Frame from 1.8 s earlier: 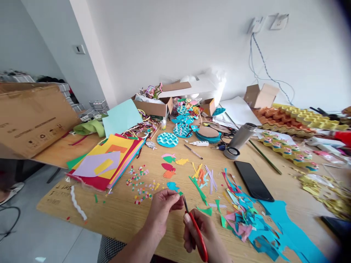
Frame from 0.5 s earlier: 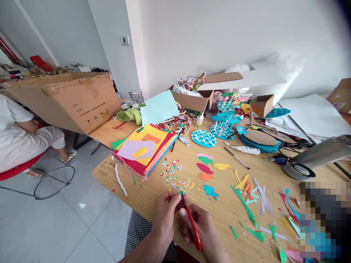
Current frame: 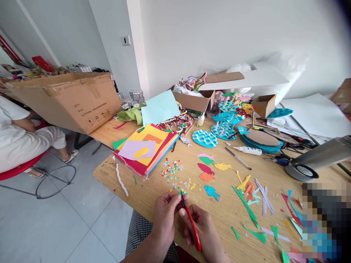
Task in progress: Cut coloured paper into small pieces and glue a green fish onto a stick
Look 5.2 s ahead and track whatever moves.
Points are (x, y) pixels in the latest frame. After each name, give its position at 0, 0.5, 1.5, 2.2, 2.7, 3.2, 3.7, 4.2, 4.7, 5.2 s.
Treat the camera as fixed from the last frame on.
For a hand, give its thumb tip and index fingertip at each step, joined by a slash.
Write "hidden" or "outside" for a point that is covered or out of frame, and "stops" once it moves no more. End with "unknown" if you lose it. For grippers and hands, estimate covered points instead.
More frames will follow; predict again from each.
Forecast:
red-handled scissors: (191, 222) (188, 220) (209, 237) (210, 239) (210, 235) (208, 234) (207, 234) (207, 234) (205, 233) (201, 232)
small green paper piece: (182, 193) (179, 190) (187, 202) (188, 204) (189, 201) (189, 201) (189, 201) (188, 201) (187, 201) (183, 205)
left hand: (182, 194)/(183, 200) (179, 192)/(180, 198) (189, 203)/(187, 207) (190, 206)/(188, 207) (190, 203)/(187, 203) (192, 203)/(187, 204) (192, 203)/(187, 204) (191, 203)/(187, 205) (188, 201)/(185, 202) (185, 203)/(181, 205)
right hand: (182, 207)/(185, 221) (176, 204)/(184, 219) (191, 227)/(199, 237) (190, 230)/(201, 238) (192, 224)/(200, 235) (191, 220)/(198, 233) (191, 220)/(198, 232) (190, 220)/(198, 232) (187, 222)/(197, 232) (183, 223)/(195, 232)

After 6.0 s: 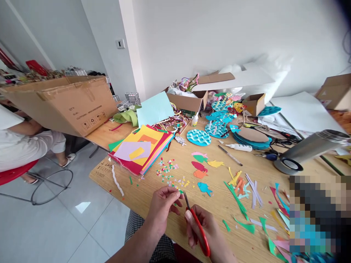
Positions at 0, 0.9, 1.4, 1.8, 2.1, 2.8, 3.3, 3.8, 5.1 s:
red-handled scissors: (197, 223) (194, 222) (194, 221) (194, 221) (193, 221) (186, 219) (187, 222) (188, 223) (189, 223)
small green paper piece: (181, 193) (185, 192) (185, 192) (184, 192) (183, 193) (177, 193) (173, 193) (173, 197) (175, 197)
left hand: (182, 193)/(181, 195) (186, 193)/(185, 199) (185, 192)/(186, 199) (185, 193)/(186, 201) (181, 190)/(185, 197) (178, 194)/(179, 198) (175, 194)/(173, 198) (175, 197)/(172, 200) (176, 199)/(175, 200)
right hand: (185, 210)/(188, 223) (184, 208)/(188, 221) (183, 208)/(187, 221) (183, 207)/(188, 221) (183, 206)/(189, 222) (176, 205)/(183, 220) (174, 209)/(179, 224) (176, 210)/(181, 225) (176, 212)/(183, 224)

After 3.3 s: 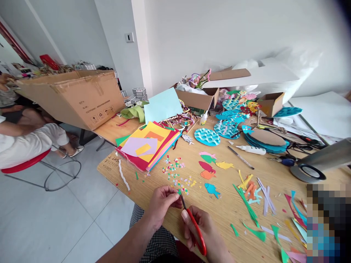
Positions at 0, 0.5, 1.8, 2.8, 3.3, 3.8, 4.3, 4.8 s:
red-handled scissors: (194, 223) (195, 224) (197, 224) (194, 223) (193, 222) (196, 217) (195, 215) (199, 212)
small green paper piece: (180, 192) (180, 196) (182, 196) (182, 195) (182, 194) (179, 198) (181, 209) (184, 206)
left hand: (182, 194)/(180, 198) (182, 197)/(179, 199) (183, 199)/(181, 199) (184, 197)/(182, 198) (183, 196)/(182, 197) (180, 199)/(178, 201) (181, 211)/(181, 213) (184, 205)/(183, 208)
right hand: (182, 209)/(185, 224) (183, 210)/(187, 225) (183, 211)/(189, 224) (180, 210)/(189, 223) (180, 210)/(188, 222) (180, 208)/(189, 216) (178, 209)/(188, 209) (182, 206)/(192, 206)

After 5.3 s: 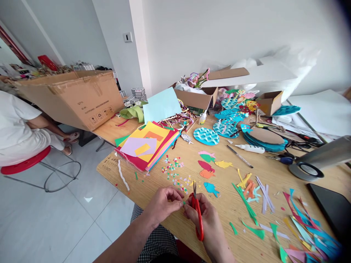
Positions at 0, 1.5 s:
red-handled scissors: (197, 210) (197, 227)
left hand: (184, 204)/(182, 205) (183, 200)/(180, 198)
right hand: (181, 205)/(190, 206) (184, 213)/(189, 226)

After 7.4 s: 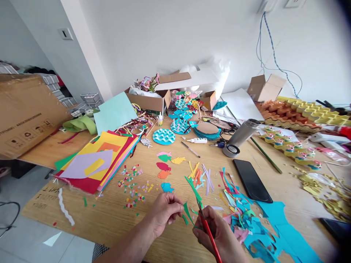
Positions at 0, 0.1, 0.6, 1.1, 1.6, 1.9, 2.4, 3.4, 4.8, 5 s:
red-handled scissors: (208, 231) (208, 230) (228, 222) (191, 207) (186, 208) (164, 221) (162, 221) (171, 220) (173, 224) (175, 225)
tapered green paper scrap: (186, 210) (184, 207) (180, 198) (171, 200) (159, 196) (156, 188) (156, 192) (157, 199) (158, 202) (160, 203)
left hand: (183, 207)/(181, 207) (181, 204)/(179, 204) (178, 196)/(174, 199) (168, 201)/(167, 202) (157, 196)/(155, 198) (152, 191)/(152, 193) (153, 192)/(153, 197) (156, 197)/(155, 200) (156, 200)/(155, 201) (158, 202)/(157, 202)
right hand: (192, 230)/(202, 227) (195, 231)/(204, 228) (215, 211)/(222, 207) (173, 204)/(182, 200) (172, 199)/(176, 199) (155, 213)/(159, 221) (151, 212)/(157, 219) (158, 215)/(164, 224) (160, 218)/(169, 227) (161, 222)/(171, 228)

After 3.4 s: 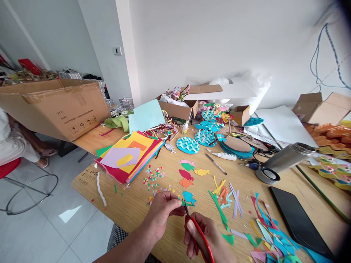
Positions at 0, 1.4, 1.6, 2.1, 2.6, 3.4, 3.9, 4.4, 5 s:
red-handled scissors: (198, 230) (200, 235) (202, 237) outside (218, 258) (176, 235) (174, 234) stops
tapered green paper scrap: (185, 204) (186, 207) (187, 209) (207, 231) (205, 219) (168, 203) stops
left hand: (185, 202)/(183, 205) (184, 205)/(182, 205) (186, 207)/(184, 207) (210, 235)/(207, 235) (207, 219)/(203, 220) (169, 205)/(166, 208) stops
right hand: (186, 219)/(188, 232) (187, 224)/(193, 236) (188, 228)/(195, 239) (214, 261)/outside (205, 243)/(203, 257) (167, 220)/(168, 232) (163, 219)/(167, 232) stops

